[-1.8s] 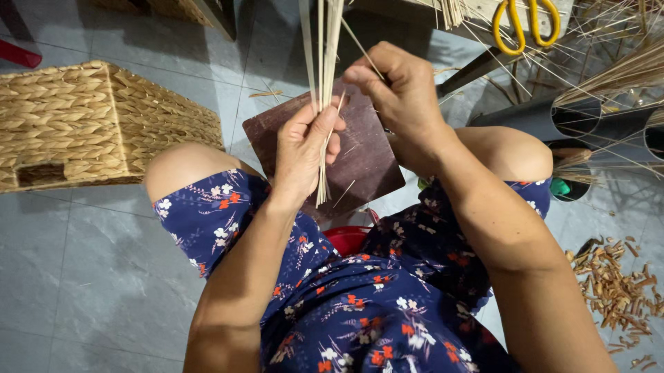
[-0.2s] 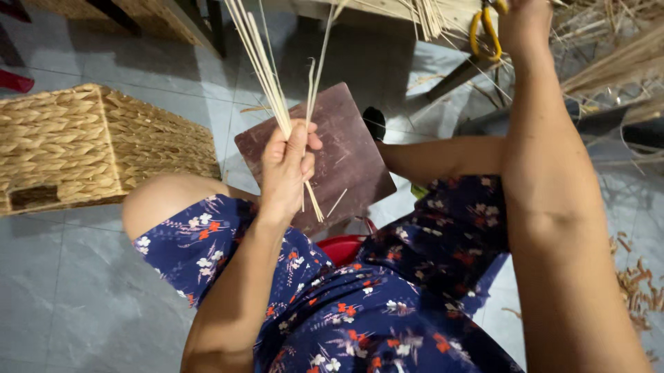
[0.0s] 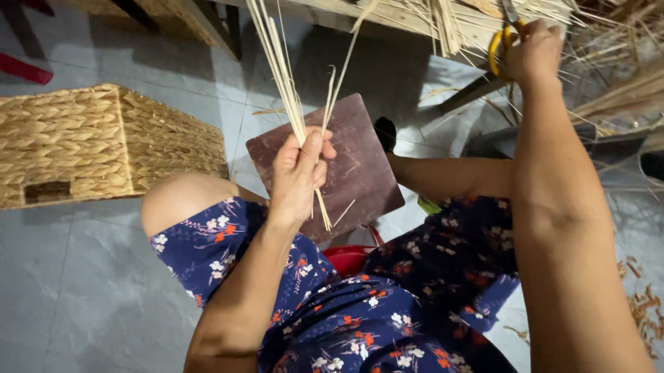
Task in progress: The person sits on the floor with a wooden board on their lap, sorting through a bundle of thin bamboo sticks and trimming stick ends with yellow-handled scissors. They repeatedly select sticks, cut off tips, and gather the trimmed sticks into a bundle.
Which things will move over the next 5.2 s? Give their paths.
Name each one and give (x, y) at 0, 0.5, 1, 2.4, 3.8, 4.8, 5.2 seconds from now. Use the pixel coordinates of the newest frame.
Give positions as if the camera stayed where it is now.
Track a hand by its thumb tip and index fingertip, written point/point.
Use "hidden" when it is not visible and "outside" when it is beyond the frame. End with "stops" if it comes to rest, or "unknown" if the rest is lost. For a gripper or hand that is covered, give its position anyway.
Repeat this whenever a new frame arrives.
bundle of thin bamboo sticks: (296, 116) (296, 114) (305, 117) (338, 117) (322, 125) (322, 129) (318, 131)
yellow-handled scissors: (508, 31) (546, 18) (417, 148) (385, 97) (494, 69) (443, 116) (403, 150)
left hand: (315, 137)/(328, 135) (315, 132)/(326, 132) (322, 139)/(333, 138) (333, 151)/(353, 160) (335, 150)/(349, 153) (321, 150)/(350, 162) (318, 151)/(346, 167)
right hand: (509, 33)/(527, 16) (539, 19)/outside (409, 179)/(411, 137) (351, 108)/(368, 80) (460, 65)/(478, 50) (411, 129)/(423, 98) (383, 170)/(385, 141)

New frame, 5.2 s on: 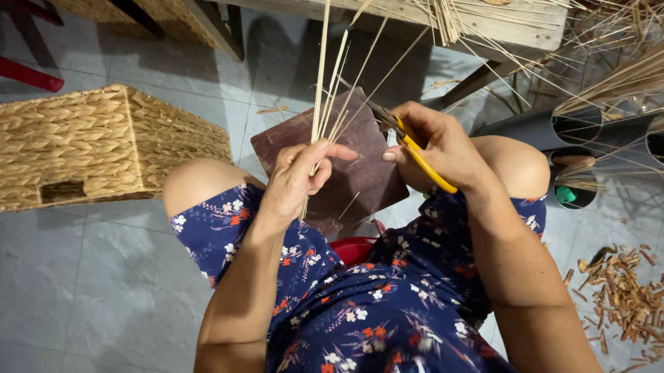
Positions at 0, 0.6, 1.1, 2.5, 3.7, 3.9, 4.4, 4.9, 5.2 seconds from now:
bundle of thin bamboo sticks: (321, 122) (327, 124) (322, 118) (325, 117) (339, 113) (342, 115) (352, 119) (340, 112) (337, 110)
yellow-handled scissors: (406, 139) (404, 136) (442, 115) (435, 121) (443, 115) (427, 124) (431, 126) (443, 114) (422, 137)
left hand: (321, 141)/(350, 158) (326, 144)/(351, 163) (319, 143)/(340, 154) (318, 140)/(328, 137) (327, 139)/(328, 120) (329, 141)/(329, 123) (334, 146)/(338, 131) (321, 143)/(332, 126) (321, 141)/(330, 125)
right hand: (386, 159)/(388, 131) (387, 156)/(389, 139) (413, 129)/(421, 95) (409, 131)/(417, 116) (409, 122)/(426, 88) (395, 135)/(411, 100) (398, 136)/(414, 117) (413, 123)/(428, 99) (393, 147)/(408, 114)

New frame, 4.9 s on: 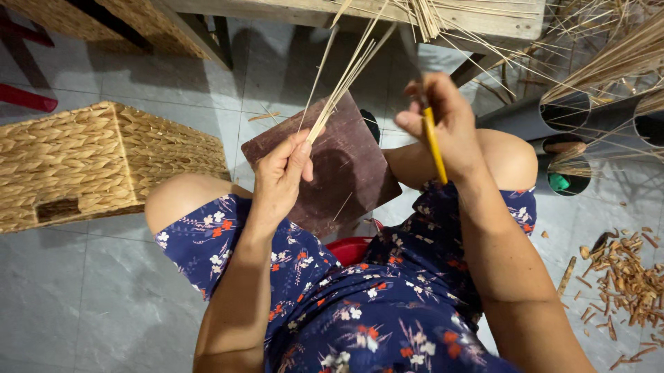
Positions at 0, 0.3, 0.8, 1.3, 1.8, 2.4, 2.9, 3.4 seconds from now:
bundle of thin bamboo sticks: (325, 114) (322, 113) (340, 122) (327, 116) (329, 126) (363, 135) (362, 133) (344, 122)
yellow-handled scissors: (426, 110) (406, 133) (390, 134) (438, 105) (463, 90) (463, 80) (468, 79) (463, 75)
left hand: (308, 146)/(318, 129) (308, 144)/(316, 128) (319, 148)/(325, 136) (310, 146)/(320, 135) (332, 158)/(343, 145) (344, 165)/(350, 146) (333, 160)/(341, 146) (325, 155)/(330, 139)
right hand: (397, 120)/(411, 95) (379, 145)/(391, 111) (369, 151)/(385, 123) (399, 107)/(419, 83) (427, 90)/(450, 63) (422, 72)/(451, 47) (432, 71)/(456, 47) (428, 69)/(449, 46)

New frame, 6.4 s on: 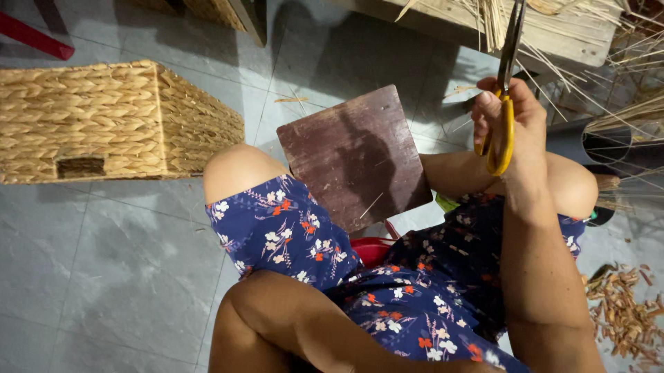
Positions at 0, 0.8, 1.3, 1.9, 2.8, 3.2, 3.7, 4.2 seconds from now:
bundle of thin bamboo sticks: hidden (361, 74) (394, 86) (398, 95) (364, 85) (349, 72) (360, 79) (335, 69)
yellow-handled scissors: (502, 98) (565, 39) (573, 40) (591, 44) stops
single thin bamboo strip: hidden hidden hidden (424, 92) (428, 88) (411, 149) (407, 140) (411, 139)
left hand: outside (378, 87)/(394, 84) (404, 93)/(420, 96) (404, 107)/(421, 112) (380, 97)/(396, 101) (382, 79)/(389, 77) (387, 81)/(390, 83) (359, 62)/(364, 64)
right hand: (482, 94)/(484, 85) (571, 32)/(582, 11) (538, 23)/(537, 17) (441, 75)/(430, 76) (460, 53)/(456, 61) (417, 104)/(419, 110) (412, 103)/(409, 111) (425, 88)/(424, 94)

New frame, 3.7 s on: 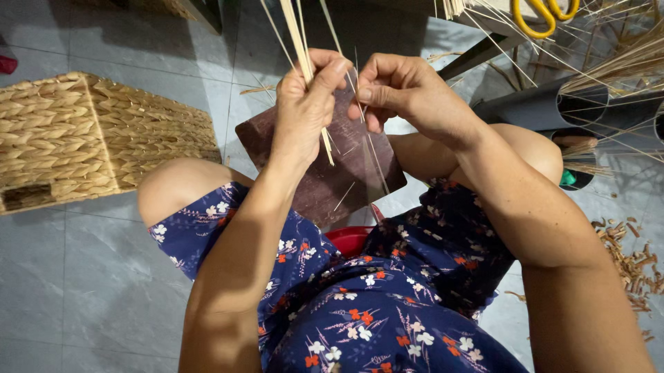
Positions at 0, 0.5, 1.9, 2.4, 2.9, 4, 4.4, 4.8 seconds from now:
bundle of thin bamboo sticks: (307, 68) (277, 61) (256, 62) (310, 80) (346, 90) (264, 32) (330, 25) (288, 95)
single thin bamboo strip: (364, 130) (370, 127) (394, 31) (378, 42) (360, 54) hidden hidden hidden
left hand: (336, 67)/(341, 69) (301, 50)/(308, 51) (279, 51)/(288, 49) (340, 88)/(357, 92) (361, 106)/(376, 116) (309, 103)/(316, 99) (321, 154)/(332, 147) (306, 151)/(322, 155)
right hand: (363, 89)/(363, 97) (378, 70)/(378, 77) (385, 51)/(386, 54) (364, 60)/(356, 55) (360, 74)/(355, 77) (272, 54)/(278, 41) (314, 46)/(269, 33) (380, 157)/(384, 122)

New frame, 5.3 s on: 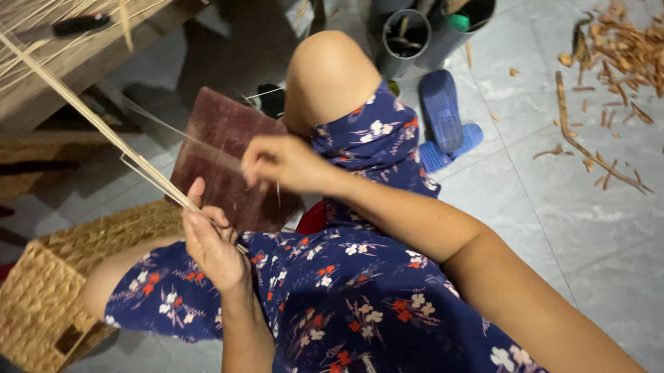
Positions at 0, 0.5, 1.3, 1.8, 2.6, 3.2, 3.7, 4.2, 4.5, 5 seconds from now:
bundle of thin bamboo sticks: (135, 161) (216, 140) (258, 123) (246, 125) (165, 154) (166, 161) (162, 170) (193, 155) (193, 161) (164, 161)
single thin bamboo strip: (197, 142) (212, 177) (279, 192) (254, 167) (236, 198) (235, 193) (238, 189) (255, 180) (254, 177) hidden
left hand: (191, 214)/(200, 186) (235, 194)/(227, 169) (250, 191)/(238, 157) (259, 172)/(258, 165) (231, 199)/(223, 191) (234, 200)/(221, 194) (234, 195)/(221, 188) (253, 189)/(240, 172) (250, 182)/(244, 176) (231, 183)/(223, 180)
right hand: (249, 166)/(247, 169) (273, 167)/(269, 169) (259, 172)/(260, 174) (263, 173)/(265, 172) (236, 190)/(241, 189) (236, 188)/(250, 182) (240, 186)/(254, 182) (249, 161)/(259, 171) (256, 166)/(272, 175) (251, 181)/(253, 177)

